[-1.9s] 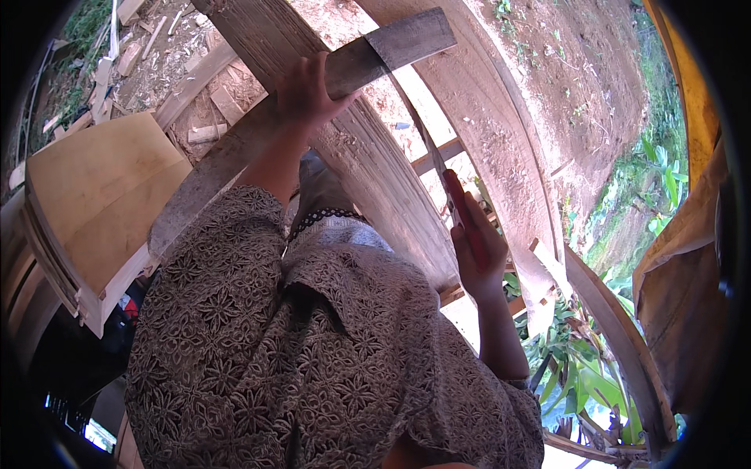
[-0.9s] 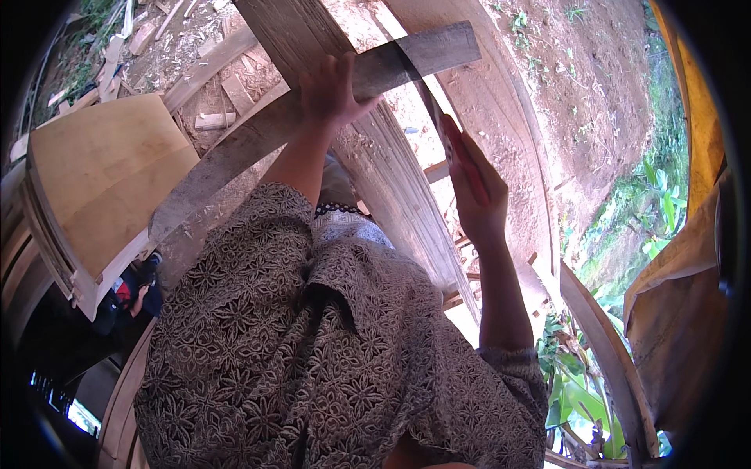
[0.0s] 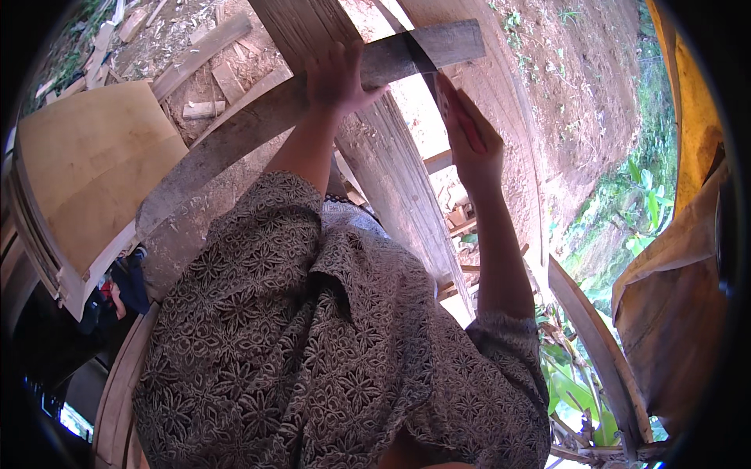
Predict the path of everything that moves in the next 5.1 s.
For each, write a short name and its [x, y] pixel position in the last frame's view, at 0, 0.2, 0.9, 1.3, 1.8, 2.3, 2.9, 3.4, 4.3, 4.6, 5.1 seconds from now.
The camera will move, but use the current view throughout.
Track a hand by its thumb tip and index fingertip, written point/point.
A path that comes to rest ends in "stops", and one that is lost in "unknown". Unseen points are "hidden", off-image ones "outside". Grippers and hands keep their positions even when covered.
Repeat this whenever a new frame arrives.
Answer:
hand saw with red handle: [426, 68] [462, 142] [411, 42] [463, 126] [409, 32] [470, 107] [423, 54] [437, 77] [463, 110] [399, 27] [467, 144]
right hand: [451, 120]/[455, 92] [482, 212]/[489, 177] [432, 70]/[430, 50] [497, 196]/[500, 160] [427, 60]/[431, 41] [519, 169]/[518, 129] [451, 81]/[450, 64] [472, 110]/[470, 83] [504, 172]/[508, 136] [411, 35]/[412, 20] [499, 213]/[499, 178]

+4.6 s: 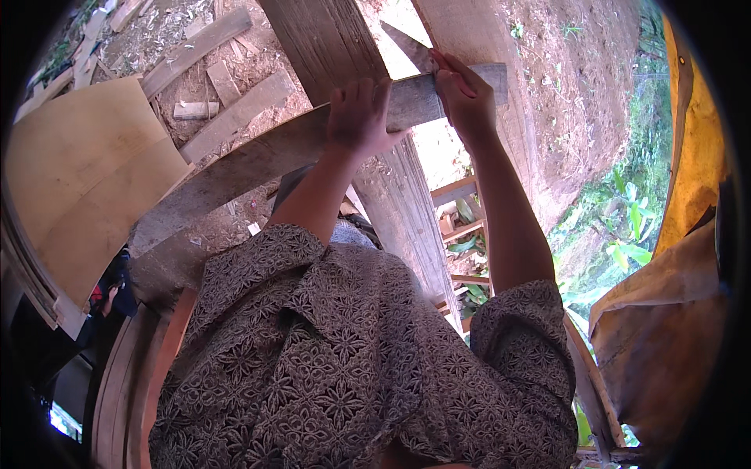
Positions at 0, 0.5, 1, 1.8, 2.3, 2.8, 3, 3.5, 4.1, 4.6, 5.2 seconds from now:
hand saw with red handle: [428, 60] [487, 202] [435, 67] [453, 106] [474, 149] [457, 107] [436, 78] [444, 93] [483, 164] [473, 222] [475, 234]
long narrow gray wooden plank: [282, 149] [270, 141] [279, 148] [286, 145] [282, 137] [293, 139] [284, 140] [295, 97] [328, 124] [324, 115] [291, 135]
left hand: [401, 126]/[384, 81] [398, 110]/[381, 67] [400, 123]/[381, 78] [401, 121]/[386, 77] [395, 113]/[378, 67] [397, 122]/[384, 77] [389, 119]/[375, 74] [372, 115]/[371, 63] [369, 123]/[368, 59] [375, 114]/[357, 48] [384, 128]/[389, 84]
right hand: [441, 72]/[442, 52] [506, 265]/[511, 234] [447, 90]/[448, 68] [470, 157]/[472, 131] [482, 208]/[490, 175] [466, 160]/[468, 127] [436, 100]/[439, 73] [435, 132]/[452, 109] [472, 236]/[479, 215] [466, 285]/[472, 264] [470, 296]/[477, 277]

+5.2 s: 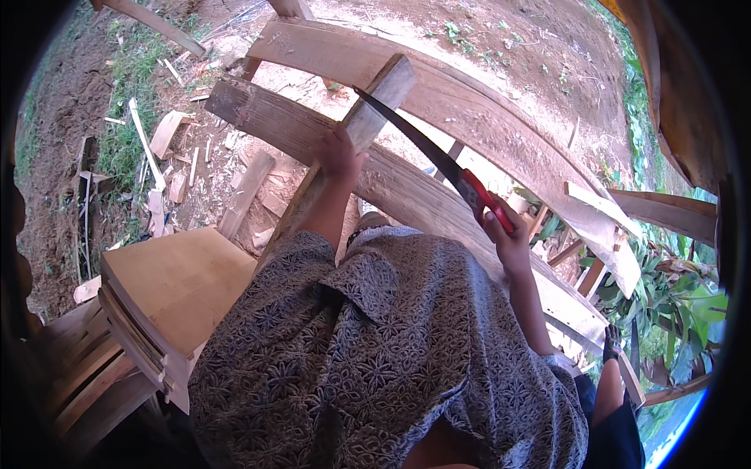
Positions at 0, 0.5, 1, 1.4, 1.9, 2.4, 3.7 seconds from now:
hand saw with red handle: [441, 159] [455, 169] [419, 132] [422, 136] [420, 130] [388, 114] [369, 105]
long narrow gray wooden plank: [307, 192] [309, 206] [308, 202] [309, 198] [310, 195] [293, 203] [306, 201]
left hand: [365, 155]/[339, 127] [354, 152]/[350, 127] [372, 157]/[359, 133] [374, 153]/[357, 137] [371, 149]/[354, 134] [363, 142]/[340, 128] [337, 115]/[328, 124]
right hand: [488, 213]/[487, 195] [506, 225]/[503, 202] [460, 167]/[462, 147] [461, 172]/[463, 153] [457, 165]/[457, 145] [419, 143]/[418, 121] [399, 117]/[387, 101]

